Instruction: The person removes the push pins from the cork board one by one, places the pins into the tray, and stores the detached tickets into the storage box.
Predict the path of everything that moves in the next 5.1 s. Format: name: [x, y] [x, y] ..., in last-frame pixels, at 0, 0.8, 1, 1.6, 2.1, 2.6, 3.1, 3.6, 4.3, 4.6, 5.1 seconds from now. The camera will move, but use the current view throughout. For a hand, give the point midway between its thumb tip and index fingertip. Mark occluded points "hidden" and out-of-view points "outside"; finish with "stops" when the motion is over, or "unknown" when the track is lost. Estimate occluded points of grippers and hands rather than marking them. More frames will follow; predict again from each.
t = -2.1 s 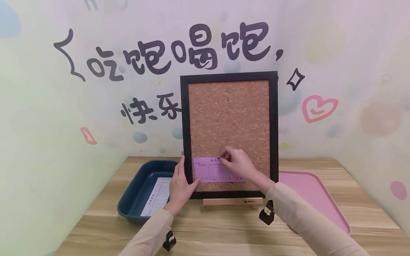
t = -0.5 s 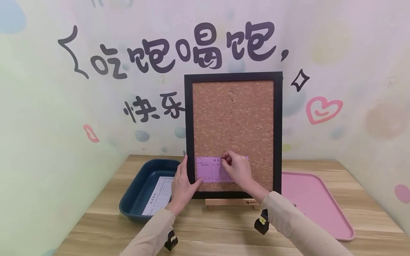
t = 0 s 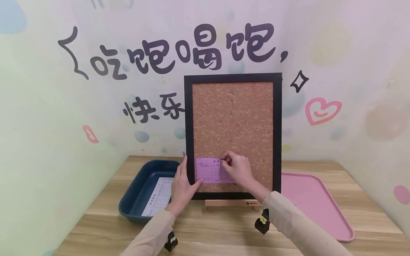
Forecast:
small metal push pin: [221, 159] [221, 159] [221, 159] [222, 159] [222, 158] [222, 158] [222, 159] [227, 162] [237, 166] stops
left hand: [194, 168] [194, 168] [194, 168] [194, 168] [194, 168] [194, 168] [194, 168] [194, 168] [192, 166] [194, 161] [204, 163]
right hand: [222, 160] [222, 160] [221, 160] [221, 160] [221, 160] [220, 160] [220, 161] [226, 163] [236, 168] stops

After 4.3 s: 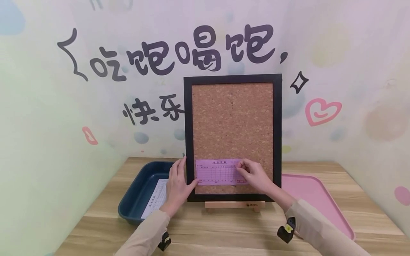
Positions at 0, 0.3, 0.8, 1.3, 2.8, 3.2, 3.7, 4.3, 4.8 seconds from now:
pink paper ticket: [222, 172] [222, 172] [222, 172] [222, 172] [187, 174] [157, 169] [146, 177] [150, 186] [158, 189]
small metal push pin: [237, 167] [237, 168] [237, 169] [237, 169] [288, 186] [298, 188] [301, 203] [299, 211] [298, 210]
left hand: [192, 167] [194, 163] [204, 165] [204, 165] [163, 174] [132, 172] [124, 182] [132, 193] [142, 195]
right hand: [236, 169] [236, 170] [236, 170] [236, 171] [287, 188] [296, 190] [300, 203] [297, 211] [297, 212]

